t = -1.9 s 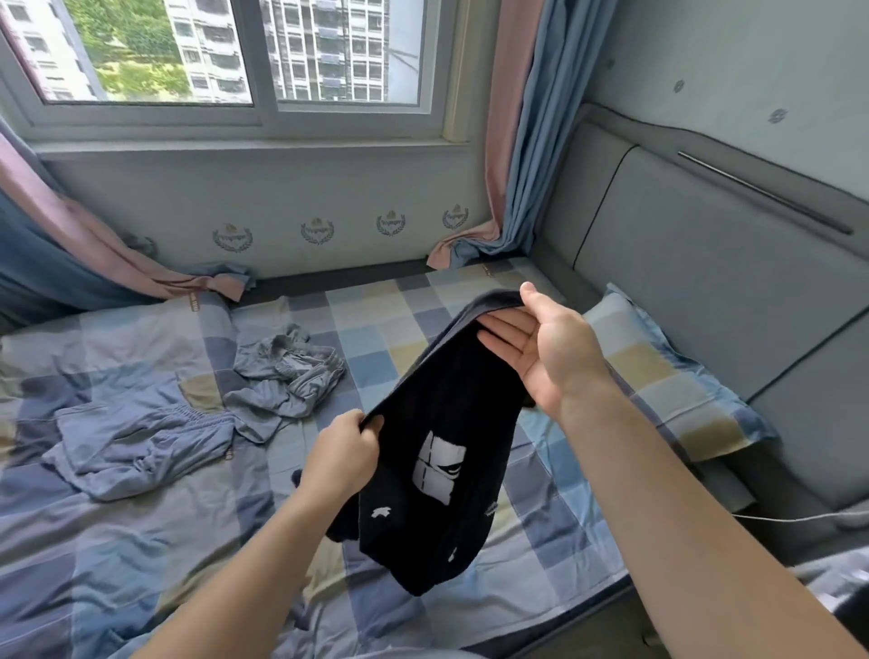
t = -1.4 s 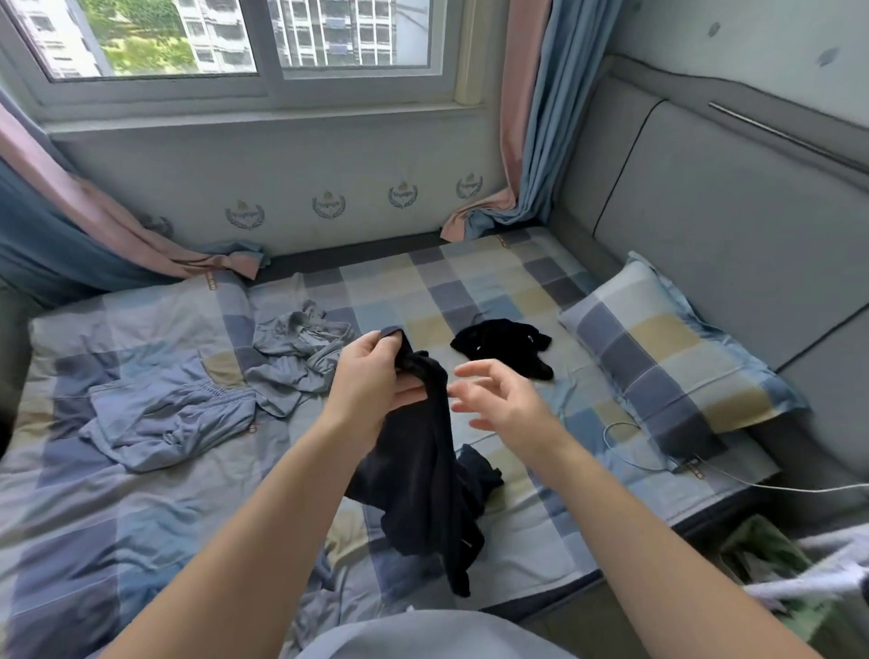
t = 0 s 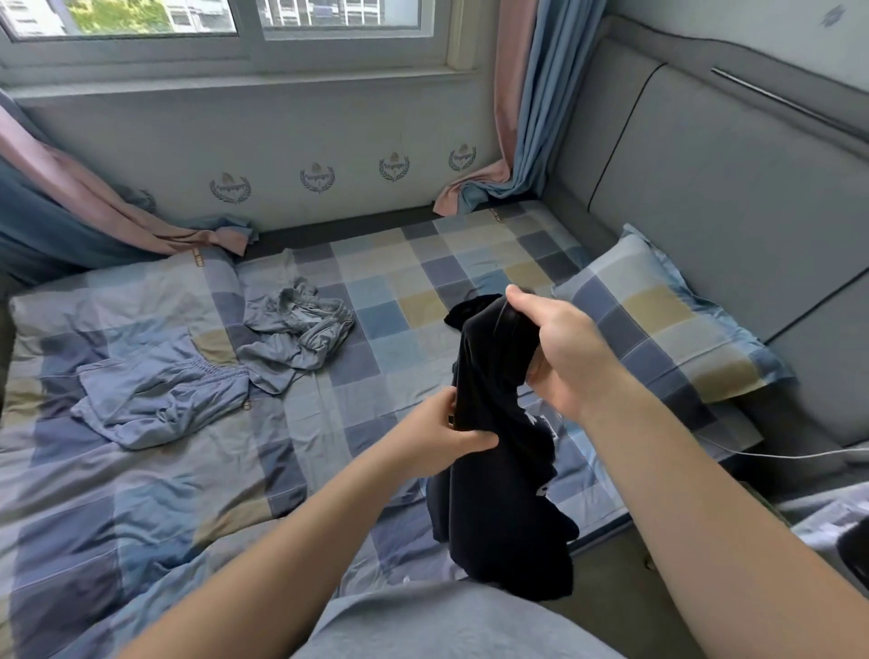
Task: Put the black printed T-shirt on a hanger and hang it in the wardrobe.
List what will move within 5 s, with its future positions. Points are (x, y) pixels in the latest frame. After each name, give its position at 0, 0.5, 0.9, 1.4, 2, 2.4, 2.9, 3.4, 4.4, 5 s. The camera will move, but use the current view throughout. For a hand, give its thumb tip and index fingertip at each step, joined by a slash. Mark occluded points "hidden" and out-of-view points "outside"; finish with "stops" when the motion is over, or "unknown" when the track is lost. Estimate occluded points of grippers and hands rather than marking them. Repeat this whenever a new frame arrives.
black printed T-shirt: (500, 455) (453, 421) (367, 450) (414, 457) (464, 434) (492, 435) (450, 436) (366, 447) (512, 453) (503, 461)
left hand: (497, 440)/(485, 411) (415, 379)/(413, 406) (370, 321)/(383, 346) (400, 306)/(416, 333) (415, 338)/(427, 333) (471, 458)/(464, 433) (402, 354)/(411, 366) (398, 308)/(403, 322) (463, 404)/(435, 360) (463, 428)/(449, 408)
right hand: (504, 292)/(481, 319) (537, 291)/(527, 296) (456, 413)/(450, 410) (403, 454)/(419, 417) (510, 371)/(518, 396) (492, 319)/(478, 334) (505, 317)/(497, 301) (394, 446)/(412, 409) (519, 306)/(497, 334) (556, 307)/(527, 333)

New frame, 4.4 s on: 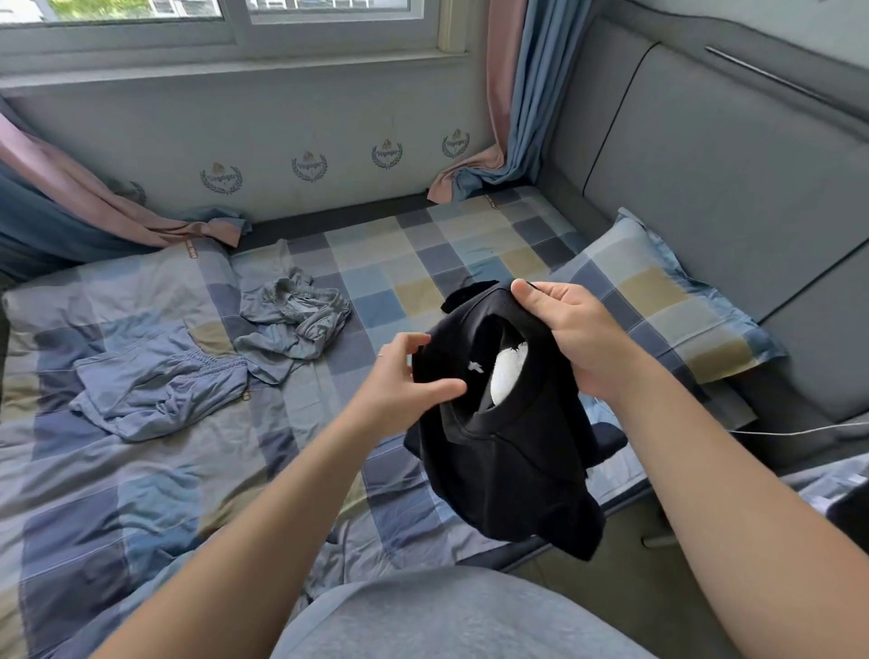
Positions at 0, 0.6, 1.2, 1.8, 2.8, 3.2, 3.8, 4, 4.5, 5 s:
black printed T-shirt: (509, 428) (501, 437) (453, 432) (383, 427) (377, 455) (352, 478) outside outside hidden hidden
left hand: (461, 383)/(432, 341) (461, 407)/(447, 388) (418, 326)/(435, 335) (336, 375)/(367, 349) (359, 337)/(388, 333) (254, 343)/(258, 352) (321, 554)/(300, 573) outside unknown
right hand: (514, 283)/(493, 312) (551, 283)/(522, 309) (516, 392)/(520, 388) (442, 327)/(446, 346) (435, 415)/(433, 424) (514, 442)/(499, 425) outside outside unknown

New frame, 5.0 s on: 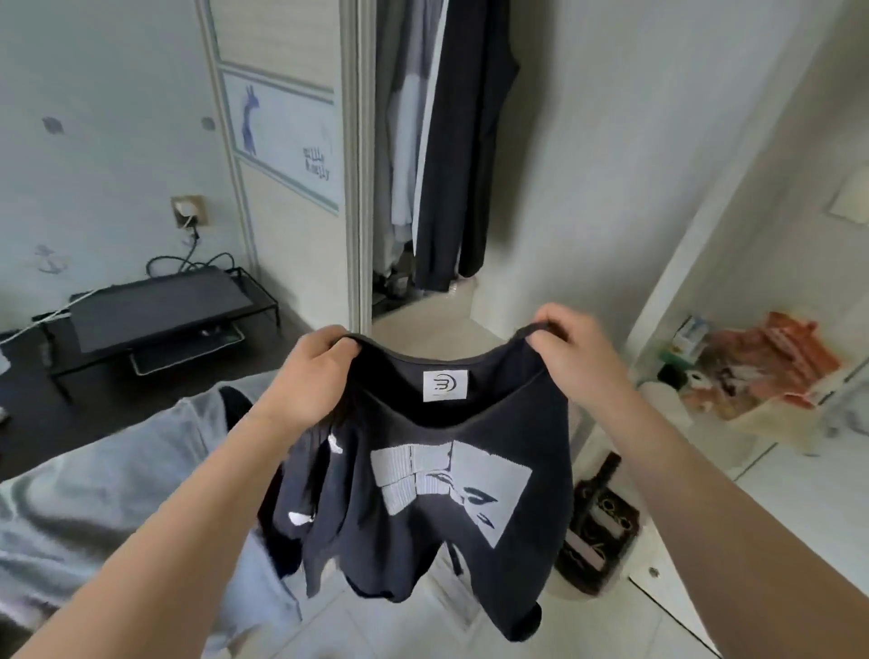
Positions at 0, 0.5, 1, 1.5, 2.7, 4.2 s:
black printed T-shirt: (434, 476) (455, 181) outside outside outside hidden
left hand: (351, 344)/(357, 364) outside/(429, 32) outside outside outside unknown
right hand: (535, 338)/(537, 348) outside outside outside outside unknown

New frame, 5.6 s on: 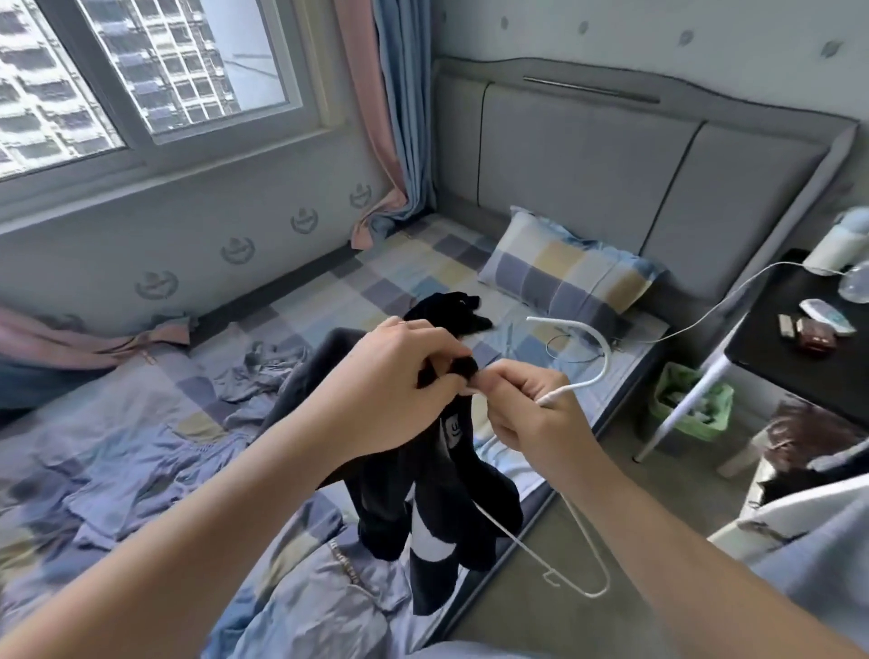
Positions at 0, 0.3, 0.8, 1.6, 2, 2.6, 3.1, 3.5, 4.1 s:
black printed T-shirt: (414, 482) (434, 486) (397, 511) (414, 525) (400, 531) (375, 568) (405, 564) (467, 557) (476, 551)
white wire hanger: (523, 469) (541, 449) (520, 430) (459, 398) (444, 403) (401, 461) (442, 468) (494, 475) (523, 448)
left hand: (465, 371)/(473, 359) (423, 390)/(423, 385) (399, 403)/(402, 406) (398, 411)/(404, 417) (386, 417)/(389, 439) (332, 474)/(346, 481) (389, 482)/(400, 487) (320, 450)/(335, 447) (340, 457)/(346, 443)
right hand: (479, 374)/(466, 398) (523, 374)/(523, 405) (552, 402)/(542, 426) (516, 443)/(511, 422) (457, 483)/(468, 494) (523, 488)/(515, 494) (457, 463)/(459, 472) (497, 453)/(499, 455) (524, 422)/(539, 455)

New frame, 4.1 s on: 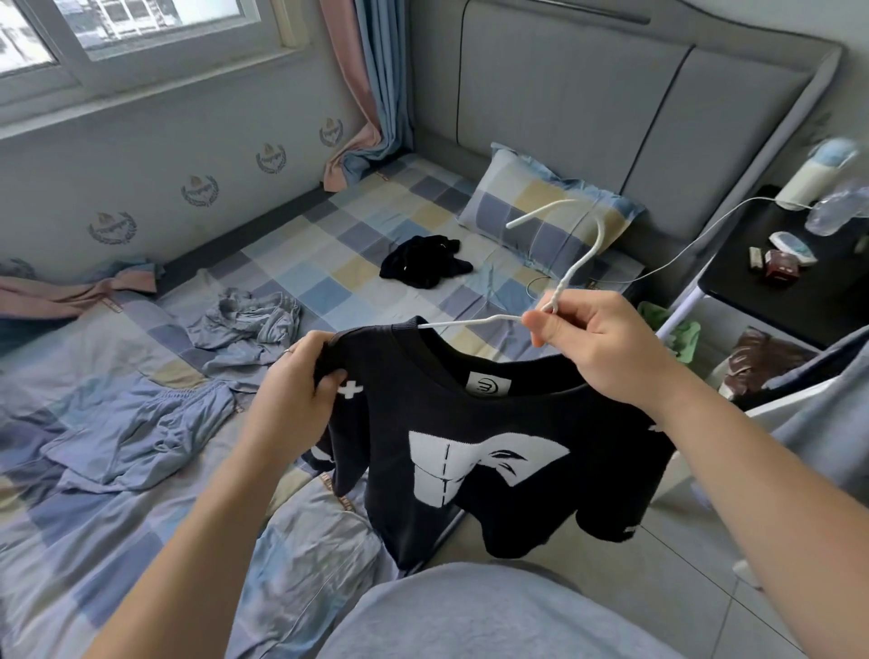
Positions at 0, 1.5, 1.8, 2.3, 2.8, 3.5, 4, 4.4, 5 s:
black printed T-shirt: (475, 442) (463, 461) (449, 460) (405, 429) (417, 418) (413, 408) (497, 423) (788, 599) outside
white wire hanger: (523, 340) (493, 391) (481, 375) (405, 335) (376, 322) (396, 313) (525, 357) (847, 523) outside
left hand: (335, 370)/(341, 354) (384, 376)/(391, 377) (375, 367)/(381, 364) (287, 341)/(298, 333) (276, 348)/(284, 341) (288, 329)/(299, 317) (423, 329)/(442, 327) (657, 406)/(678, 406) outside
right hand: (525, 313)/(537, 348) (495, 377)/(494, 396) (477, 366)/(482, 386) (538, 411)/(532, 410) (530, 362)/(542, 361) (543, 378)/(565, 354) (621, 417)/(617, 422) outside unknown

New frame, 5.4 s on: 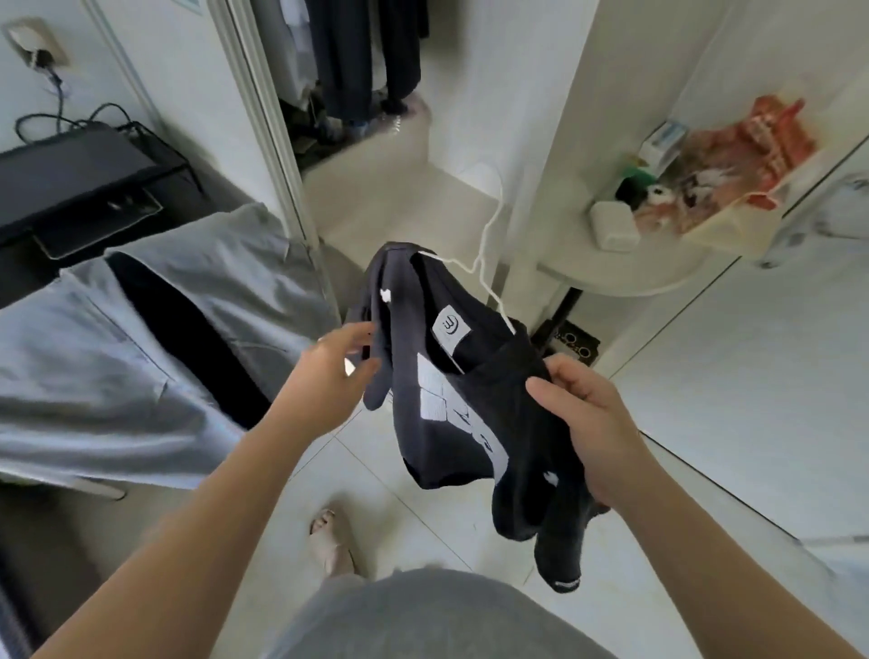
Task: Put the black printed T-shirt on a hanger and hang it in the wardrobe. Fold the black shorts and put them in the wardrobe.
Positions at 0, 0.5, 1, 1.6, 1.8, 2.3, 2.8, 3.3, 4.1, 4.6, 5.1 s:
black printed T-shirt: (468, 408) (369, 315) (313, 139) outside outside outside outside outside outside hidden hidden
white wire hanger: (468, 292) (378, 125) outside outside hidden outside outside outside outside hidden hidden
left hand: (372, 355)/(383, 323) (341, 299)/(352, 275) (278, 75)/(267, 67) outside outside outside outside outside outside outside outside
right hand: (524, 382)/(527, 397) (360, 187)/(378, 189) outside outside outside outside outside outside outside outside outside

